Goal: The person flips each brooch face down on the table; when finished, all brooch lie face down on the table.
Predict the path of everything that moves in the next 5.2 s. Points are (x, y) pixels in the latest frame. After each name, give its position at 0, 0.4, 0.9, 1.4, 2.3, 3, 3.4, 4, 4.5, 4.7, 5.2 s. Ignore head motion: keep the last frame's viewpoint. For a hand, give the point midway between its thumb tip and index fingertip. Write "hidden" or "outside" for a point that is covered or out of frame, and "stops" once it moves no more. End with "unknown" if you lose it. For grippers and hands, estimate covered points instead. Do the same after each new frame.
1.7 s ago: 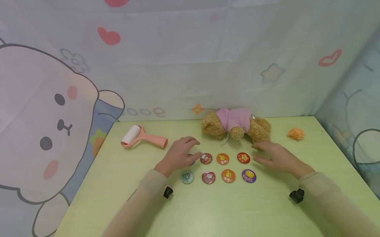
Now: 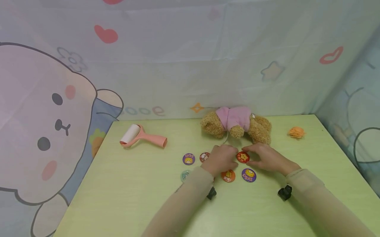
left hand: (231, 158) (233, 157) (235, 157) (235, 158) (235, 156) (235, 152) (236, 150) (235, 147) (236, 150) stops

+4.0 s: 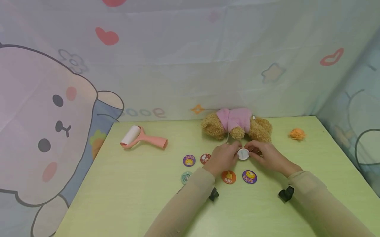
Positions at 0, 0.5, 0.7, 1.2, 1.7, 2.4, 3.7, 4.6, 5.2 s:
left hand: (235, 149) (237, 151) (237, 152) (237, 154) (237, 156) (236, 157) (235, 158) (230, 154) (217, 155)
right hand: (242, 150) (241, 151) (241, 152) (241, 154) (241, 155) (240, 156) (240, 157) (234, 154) (224, 154)

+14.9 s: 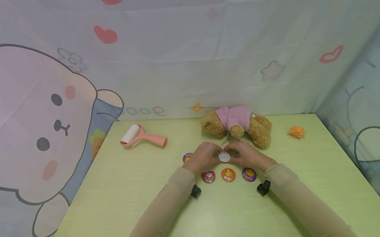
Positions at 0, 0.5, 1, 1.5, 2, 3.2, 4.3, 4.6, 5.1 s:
left hand: (219, 154) (218, 155) (218, 155) (219, 155) (217, 152) (202, 154) stops
right hand: (222, 154) (222, 155) (223, 155) (223, 154) (222, 153) (209, 154) (205, 155) stops

